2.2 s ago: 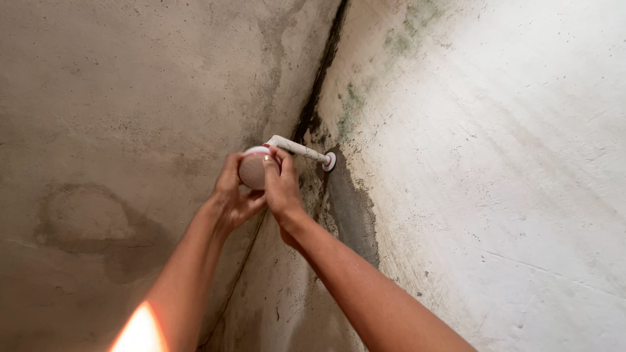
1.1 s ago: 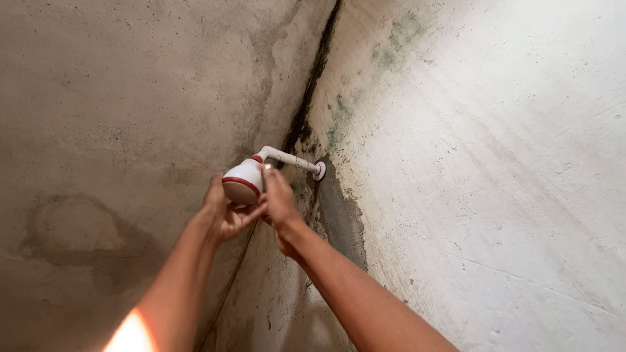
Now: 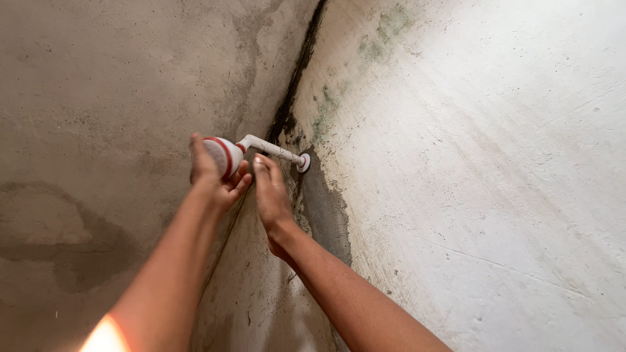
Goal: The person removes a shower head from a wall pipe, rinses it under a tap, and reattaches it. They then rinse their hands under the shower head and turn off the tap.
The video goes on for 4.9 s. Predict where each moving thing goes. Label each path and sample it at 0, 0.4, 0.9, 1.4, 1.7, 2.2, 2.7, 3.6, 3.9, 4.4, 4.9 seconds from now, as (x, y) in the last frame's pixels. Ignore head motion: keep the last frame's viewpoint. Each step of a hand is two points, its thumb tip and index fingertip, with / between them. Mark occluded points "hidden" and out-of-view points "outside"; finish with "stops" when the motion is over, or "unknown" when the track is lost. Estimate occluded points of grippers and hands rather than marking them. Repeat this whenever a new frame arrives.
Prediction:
white and red shower head: (224, 156) (217, 158) (226, 170) (228, 163) (230, 162) (207, 172) (230, 281) outside hidden hidden hidden
left hand: (187, 137)/(225, 167) (232, 163)/(220, 134) (228, 157)/(214, 169) (235, 164)/(223, 142) (222, 183)/(253, 151) (180, 162)/(224, 181) (187, 279)/(254, 288) outside unknown
right hand: (261, 162)/(258, 158) (245, 147)/(232, 147) (237, 160)/(237, 157) (248, 154)/(252, 150) (272, 156)/(248, 165) (254, 156)/(238, 162) (282, 244)/(278, 241) unknown

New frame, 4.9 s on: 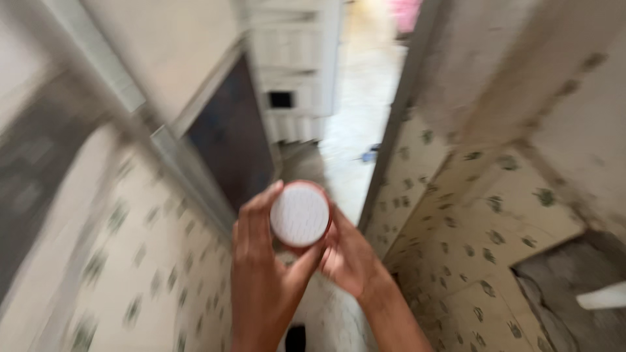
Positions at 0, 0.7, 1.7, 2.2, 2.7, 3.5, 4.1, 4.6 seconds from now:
white and red shower head: (301, 215) (523, 316) (519, 316) (515, 310) (541, 315) (542, 306) (543, 306) (508, 290)
left hand: (323, 240)/(277, 184) outside (554, 308)/(550, 294) (529, 285)/(522, 289) (552, 300)/(538, 299) (564, 271)/(555, 279) (559, 284)/(579, 273) outside
right hand: (332, 198)/(306, 202) (557, 318)/(537, 297) (549, 309)/(523, 288) (568, 309)/(555, 305) (592, 305)/(571, 306) (610, 311)/(586, 319) (553, 314)/(544, 299) (538, 304)/(517, 284)

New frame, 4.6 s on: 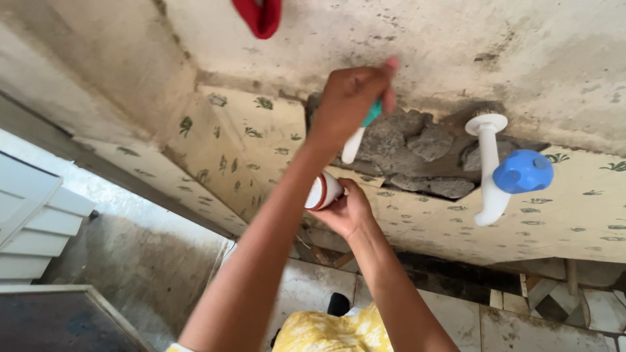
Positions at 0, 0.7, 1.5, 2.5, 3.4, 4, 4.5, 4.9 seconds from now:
white and red shower head: (322, 191) (219, 276) (191, 295) (159, 306) (147, 305) (151, 295) (124, 348) (139, 306)
left hand: (396, 65)/(391, 108) (200, 300)/(208, 254) (174, 322)/(179, 277) (154, 322)/(152, 271) (143, 316)/(143, 276) (144, 295)/(151, 266) (98, 333)/(120, 320) (109, 248)/(109, 286)
right hand: (341, 180)/(321, 180) (239, 237)/(218, 230) (210, 254)/(202, 241) (156, 281)/(157, 259) (148, 280)/(148, 259) (145, 273)/(154, 248) (133, 350)/(169, 282) (111, 348)/(154, 270)

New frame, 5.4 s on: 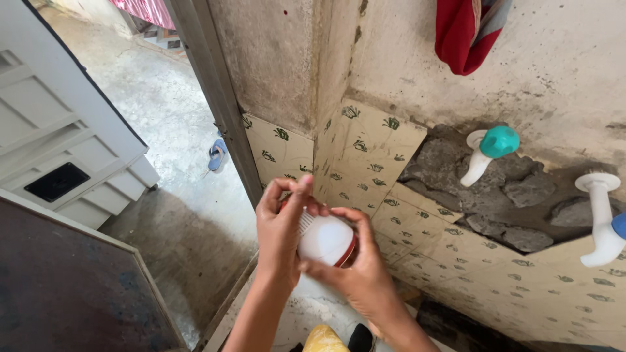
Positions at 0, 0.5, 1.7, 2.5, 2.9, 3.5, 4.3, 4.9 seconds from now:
white and red shower head: (327, 241) (356, 237) (360, 255) (367, 220) (369, 214) (364, 219) (408, 237) (417, 234)
left hand: (306, 184)/(301, 195) (342, 242)/(328, 203) (330, 221)/(325, 213) (363, 258)/(353, 251) (364, 262)/(359, 247) (364, 254)/(358, 236) (398, 210)/(400, 197) (401, 199)/(420, 200)
right hand: (302, 260)/(329, 212) (392, 206)/(350, 215) (379, 222)/(363, 228) (377, 197)/(366, 195) (379, 194)/(370, 194) (375, 192)/(366, 198) (432, 212)/(391, 214) (445, 206)/(400, 214)

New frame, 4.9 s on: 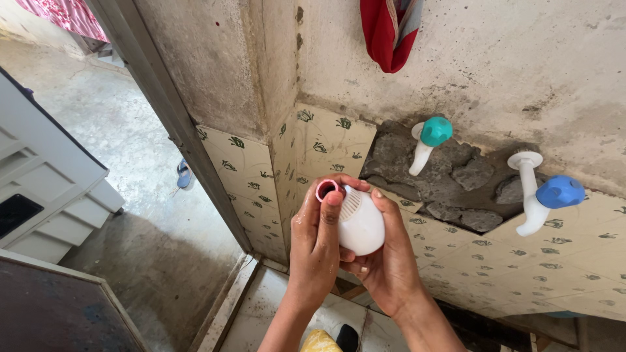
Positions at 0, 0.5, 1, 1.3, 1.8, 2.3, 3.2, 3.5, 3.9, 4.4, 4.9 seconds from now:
white and red shower head: (357, 220) (358, 210) (351, 227) (365, 219) (366, 226) (346, 220) (346, 229) (346, 232) (367, 240) (355, 240) (340, 243)
left hand: (332, 188)/(355, 188) (312, 195)/(321, 191) (296, 196)/(309, 227) (333, 212)/(327, 187) (355, 213)/(347, 186) (302, 198)/(327, 192) (367, 235)/(332, 192) (346, 226)/(334, 193) (342, 225)/(349, 206) (330, 233)/(335, 208) (331, 239)/(317, 226)
right hand: (381, 192)/(344, 205) (347, 209)/(370, 180) (342, 231)/(362, 194) (387, 199)/(361, 189) (389, 199)/(353, 202) (312, 252)/(364, 179) (395, 196)/(344, 199) (392, 195)/(346, 200) (403, 186)/(349, 214) (382, 187)/(344, 213) (357, 196)/(335, 216)

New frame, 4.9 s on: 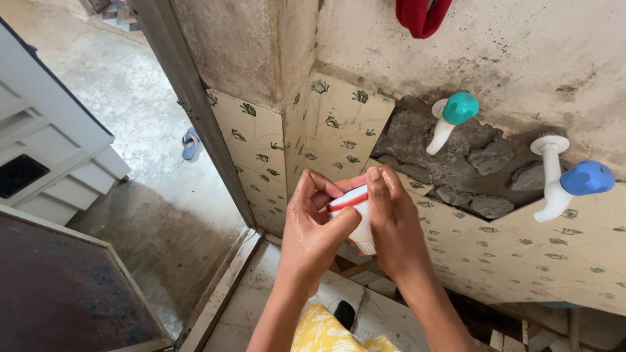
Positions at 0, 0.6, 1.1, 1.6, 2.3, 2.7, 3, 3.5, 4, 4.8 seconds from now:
white and red shower head: (356, 215) (374, 217) (365, 210) (372, 210) (381, 215) (388, 215) (388, 218) (386, 218) (383, 216) (382, 161)
left hand: (348, 210)/(333, 197) (354, 219)/(340, 208) (330, 196)/(327, 185) (360, 218)/(358, 183) (380, 226)/(369, 189) (382, 227)/(373, 191) (384, 227)/(372, 193) (384, 229)/(371, 195) (368, 225)/(368, 194) (364, 161)/(364, 143)
right hand: (378, 167)/(352, 188) (381, 174)/(376, 189) (413, 171)/(365, 165) (385, 178)/(365, 176) (391, 183)/(378, 183) (398, 185)/(381, 184) (397, 189)/(382, 187) (393, 191)/(380, 187) (391, 190)/(369, 188) (414, 125)/(375, 147)

